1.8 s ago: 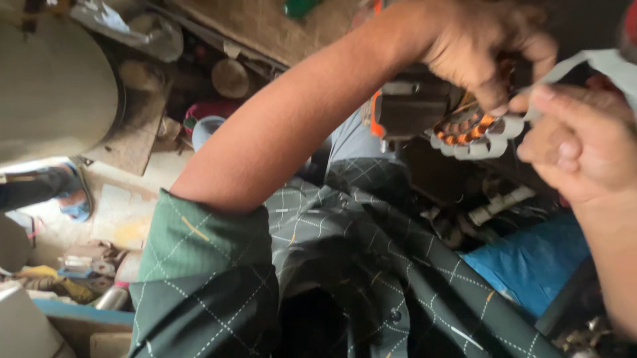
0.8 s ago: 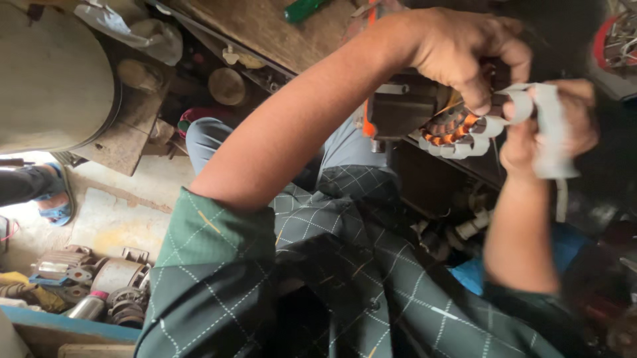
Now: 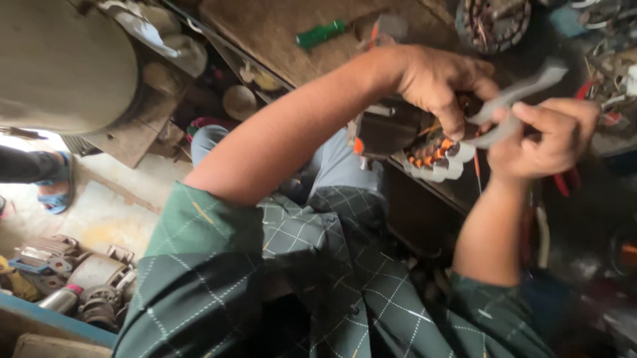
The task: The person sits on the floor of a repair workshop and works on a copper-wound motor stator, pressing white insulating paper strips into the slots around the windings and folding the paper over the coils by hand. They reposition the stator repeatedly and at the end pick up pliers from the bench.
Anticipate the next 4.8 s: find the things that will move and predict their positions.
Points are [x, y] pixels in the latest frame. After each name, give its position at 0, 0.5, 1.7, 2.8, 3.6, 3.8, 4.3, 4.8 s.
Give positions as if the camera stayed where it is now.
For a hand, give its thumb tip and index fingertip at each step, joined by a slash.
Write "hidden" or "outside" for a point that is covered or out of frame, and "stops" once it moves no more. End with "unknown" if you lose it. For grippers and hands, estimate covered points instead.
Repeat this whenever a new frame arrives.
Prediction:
white insulating paper strip: [508, 104] [507, 123] [509, 181] [522, 202] [535, 205] [539, 205] [555, 204] [556, 211]
left hand: [454, 139]/[497, 122] [458, 143]/[482, 129] [460, 140]/[480, 129] [459, 140]/[479, 130] [463, 142]/[491, 127] [462, 141]/[488, 127] [416, 167]/[438, 70] [421, 154]/[430, 74]
right hand: [486, 122]/[512, 113] [516, 129]/[543, 110] [517, 113]/[526, 119] [474, 128]/[502, 127] [496, 127]/[518, 126] [502, 128]/[527, 124] [489, 128]/[514, 125] [495, 126]/[522, 132]

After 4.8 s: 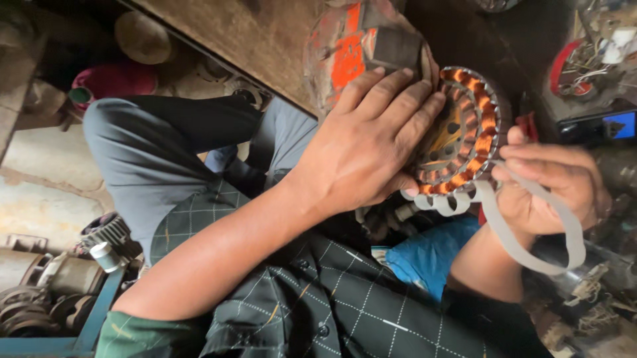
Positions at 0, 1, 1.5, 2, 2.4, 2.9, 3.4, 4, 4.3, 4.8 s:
white insulating paper strip: [557, 268] [564, 268] [556, 280] [549, 286] [546, 282] [535, 283] [492, 158] [474, 160] [465, 136] [483, 169]
left hand: [415, 188]/[439, 87] [422, 179]/[436, 95] [427, 190]/[436, 101] [416, 200]/[435, 104] [410, 204]/[435, 106] [405, 202]/[431, 108] [370, 191]/[397, 70] [389, 134]/[394, 115] [380, 132]/[385, 115] [370, 145]/[376, 123]
right hand: [502, 153]/[527, 158] [509, 169]/[533, 168] [531, 177]/[551, 171] [521, 179]/[545, 169] [523, 174]/[544, 160] [554, 199]/[594, 183] [468, 183]/[517, 122] [418, 159]/[438, 140] [401, 160]/[413, 150] [446, 177]/[458, 157]

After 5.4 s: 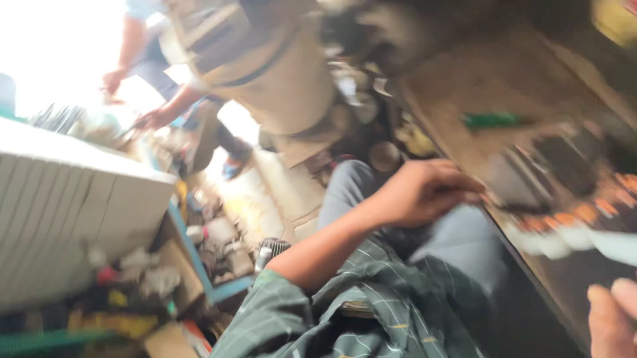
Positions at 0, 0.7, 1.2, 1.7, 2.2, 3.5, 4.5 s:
thin copper lead wire: hidden hidden [590, 193] [619, 221] outside hidden outside
left hand: [471, 201]/[484, 190] [526, 219]/[532, 210] [569, 191]/[563, 194] [590, 221]/[583, 218] [552, 265]/[545, 249] [554, 215]/[598, 191] [566, 219]/[573, 204]
right hand: [550, 266]/[591, 250] [587, 217]/[567, 202] [629, 209]/[620, 184] outside outside outside outside

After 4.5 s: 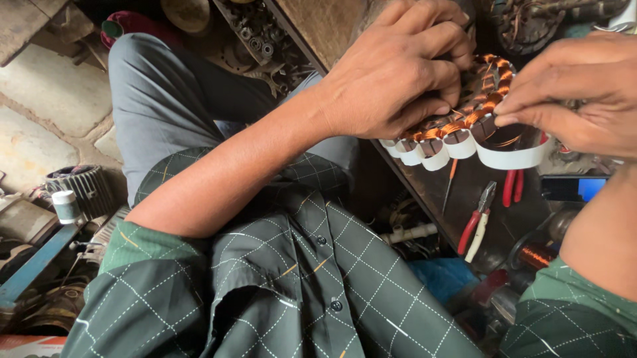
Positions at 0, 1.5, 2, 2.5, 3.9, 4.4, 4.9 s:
thin copper lead wire: [508, 141] hidden hidden hidden [517, 105] [526, 87] hidden
right hand: [502, 116]/[499, 107] [491, 105]/[483, 91] [498, 85]/[497, 61] [547, 54]/[543, 47] [535, 107]/[539, 108] [517, 115]/[524, 103] [504, 114]/[503, 106]

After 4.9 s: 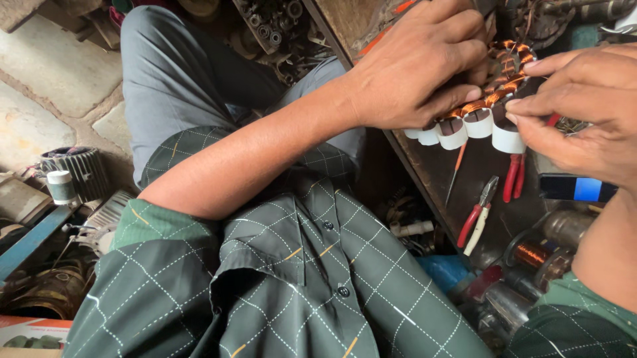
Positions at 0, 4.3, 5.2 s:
white insulating paper strip: [510, 141] [510, 141] [410, 197]
left hand: [473, 104]/[473, 77] [457, 99]/[461, 87] [395, 246]/[430, 189]
right hand: [514, 109]/[515, 100] [506, 79]/[504, 73] [529, 95]/[534, 89]

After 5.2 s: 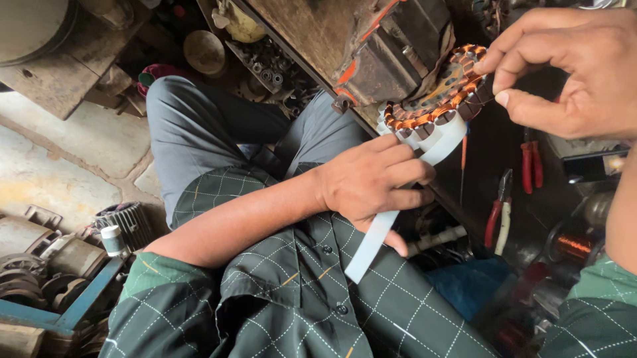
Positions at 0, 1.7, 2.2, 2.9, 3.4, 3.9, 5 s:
white insulating paper strip: [393, 207] [426, 201] stops
thin copper lead wire: hidden hidden hidden hidden [484, 108] [491, 100] [500, 95]
right hand: [504, 89]/[506, 83] [483, 97]/[481, 81] [487, 95]/[485, 80] [483, 84]/[496, 80] [503, 104]/[506, 101] [506, 94]/[512, 89] [515, 90]/[522, 82]

